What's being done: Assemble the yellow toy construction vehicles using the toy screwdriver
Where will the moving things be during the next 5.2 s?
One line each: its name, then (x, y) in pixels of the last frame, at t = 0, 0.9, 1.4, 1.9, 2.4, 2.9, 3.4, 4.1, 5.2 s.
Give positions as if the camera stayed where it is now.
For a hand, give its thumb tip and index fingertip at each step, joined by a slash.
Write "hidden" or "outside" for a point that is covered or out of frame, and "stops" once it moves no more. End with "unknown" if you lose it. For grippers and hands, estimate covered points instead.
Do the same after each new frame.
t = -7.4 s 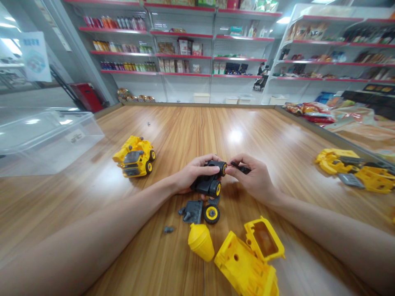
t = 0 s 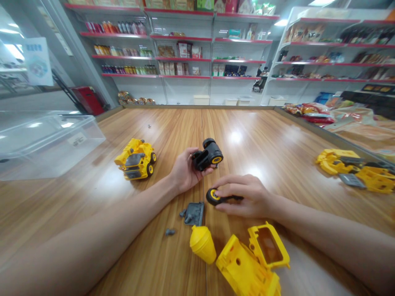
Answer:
black toy truck chassis: (207, 156) (212, 156) (208, 158) (209, 159) (210, 160) (210, 160) (211, 160) (211, 161) (214, 163)
black toy screwdriver: (235, 198) (243, 169) (240, 175) (241, 174) (240, 175) (239, 175) (237, 174) (237, 177) (238, 179)
black wheel with yellow hub: (214, 196) (225, 162) (221, 168) (220, 169) (220, 171) (221, 171) (221, 170) (222, 172) (224, 175)
left hand: (201, 149)/(210, 153) (219, 173)/(225, 160) (218, 167)/(221, 161) (218, 169)/(221, 163) (217, 169)/(221, 165) (219, 170)/(222, 165) (222, 172)/(223, 164) (224, 174)/(224, 166) (225, 179)/(226, 171)
right hand: (221, 209)/(218, 198) (229, 169)/(230, 166) (228, 174)/(227, 171) (232, 174)/(226, 170) (231, 176)/(224, 171) (230, 176)/(226, 172) (229, 175)/(226, 171) (231, 177)/(227, 175) (231, 180)/(230, 182)

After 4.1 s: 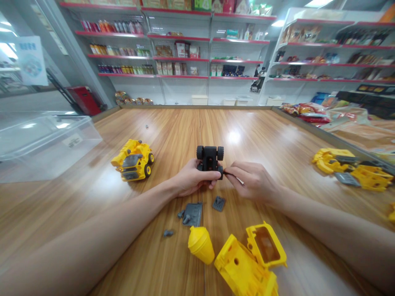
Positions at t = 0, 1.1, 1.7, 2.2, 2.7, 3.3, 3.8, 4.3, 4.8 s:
black toy truck chassis: (210, 161) (213, 163) (214, 165) (213, 163) (215, 163) (198, 152) (202, 149) (190, 146) (191, 151)
black toy screwdriver: (235, 177) (236, 179) (237, 180) (237, 179) (237, 178) (234, 179) (237, 170) (232, 176) (258, 207)
black wheel with yellow hub: (220, 172) (222, 175) (223, 177) (223, 175) (223, 175) (211, 157) hidden hidden hidden
left hand: (223, 174)/(223, 166) (223, 179)/(224, 171) (224, 182)/(226, 173) (223, 177)/(224, 170) (222, 175)/(223, 170) (202, 149)/(209, 151) (210, 156)/(209, 153) (199, 152)/(188, 146) (196, 157)/(184, 148)
right hand: (230, 177)/(225, 175) (229, 180)/(228, 182) (229, 180)/(231, 188) (229, 179)/(229, 182) (228, 178)/(229, 184) (225, 183)/(224, 183) (229, 170)/(225, 166) (225, 178)/(217, 176) (290, 252)/(247, 229)

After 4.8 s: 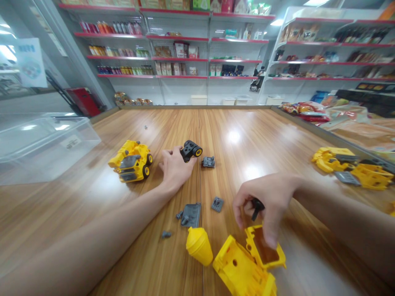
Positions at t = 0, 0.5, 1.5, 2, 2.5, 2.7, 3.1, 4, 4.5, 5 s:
black toy screwdriver: (257, 207) (249, 197) (231, 171) (230, 173) (240, 175) (239, 175) (235, 164) (236, 162) (239, 170) (242, 178)
yellow toy truck cab: (265, 247) (269, 234) (212, 172) (206, 161) (207, 160) (212, 166) (211, 163) (219, 165) stops
dark gray cab insert: (208, 163) (208, 163) (215, 168) (219, 171) (223, 168) (224, 167) (220, 164) (228, 169) (219, 165) (218, 165)
left hand: (195, 157)/(183, 148) (195, 162)/(182, 147) (212, 176)/(213, 168) (215, 166)/(209, 162) (218, 172)/(209, 160) (222, 184)/(219, 163) (224, 180)/(218, 163) (223, 177)/(221, 157) (223, 177)/(221, 158) (210, 158)/(220, 157)
right hand: (289, 253)/(246, 230) (253, 224)/(248, 219) (226, 172)/(219, 159) (222, 178)/(218, 167) (229, 165)/(222, 169) (228, 162)/(229, 173) (226, 173)/(220, 158) (227, 167)/(231, 158) (228, 165)/(227, 173) (230, 165)/(222, 167)

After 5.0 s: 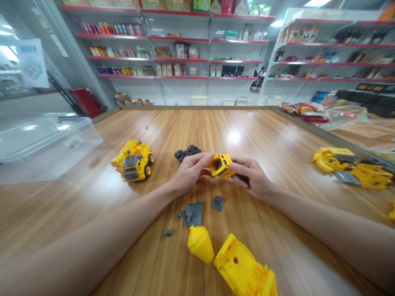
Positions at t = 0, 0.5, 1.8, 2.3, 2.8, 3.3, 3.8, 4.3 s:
black toy screwdriver: (243, 178) (239, 174) (230, 191) (228, 188) (228, 191) (231, 181) (234, 172) (236, 164)
yellow toy truck cab: (220, 166) (219, 165) (211, 154) stops
dark gray cab insert: (218, 164) (216, 165) (207, 154) stops
small gray square plate: (218, 203) (218, 203) (219, 200) (217, 196) (216, 193) (217, 189) (222, 179) (228, 169)
left hand: (210, 157)/(221, 157) (213, 164)/(222, 161) (201, 153)/(210, 150) stops
right hand: (230, 165)/(223, 167) (231, 158)/(226, 167) (224, 201)/(217, 199) (218, 207)/(215, 192) (220, 199)/(214, 192) (220, 193)/(214, 186) (221, 181)/(224, 180) (229, 164)/(228, 172)

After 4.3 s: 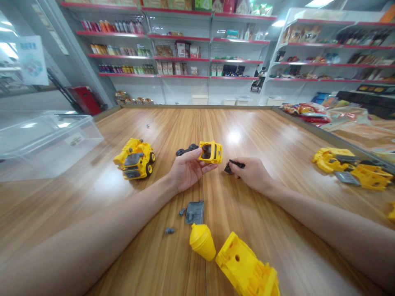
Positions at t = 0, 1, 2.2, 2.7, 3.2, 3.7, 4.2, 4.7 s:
yellow toy truck cab: (210, 152) (220, 164) (216, 161) stops
dark gray cab insert: (207, 151) (222, 167) (214, 160) (212, 159) (214, 160) (214, 161) (212, 158) (215, 161)
small gray square plate: (229, 169) hidden (227, 162) stops
left hand: (202, 150)/(211, 147) (221, 171)/(219, 160) (212, 159)/(221, 156) (208, 157)/(218, 155) (211, 158)/(220, 157) (211, 159)/(221, 156) (208, 157)/(218, 154) (214, 159)/(220, 158)
right hand: (230, 164)/(229, 171) (232, 161)/(231, 163) (232, 166)/(227, 155) (231, 165)/(230, 161) (230, 164)/(232, 165) stops

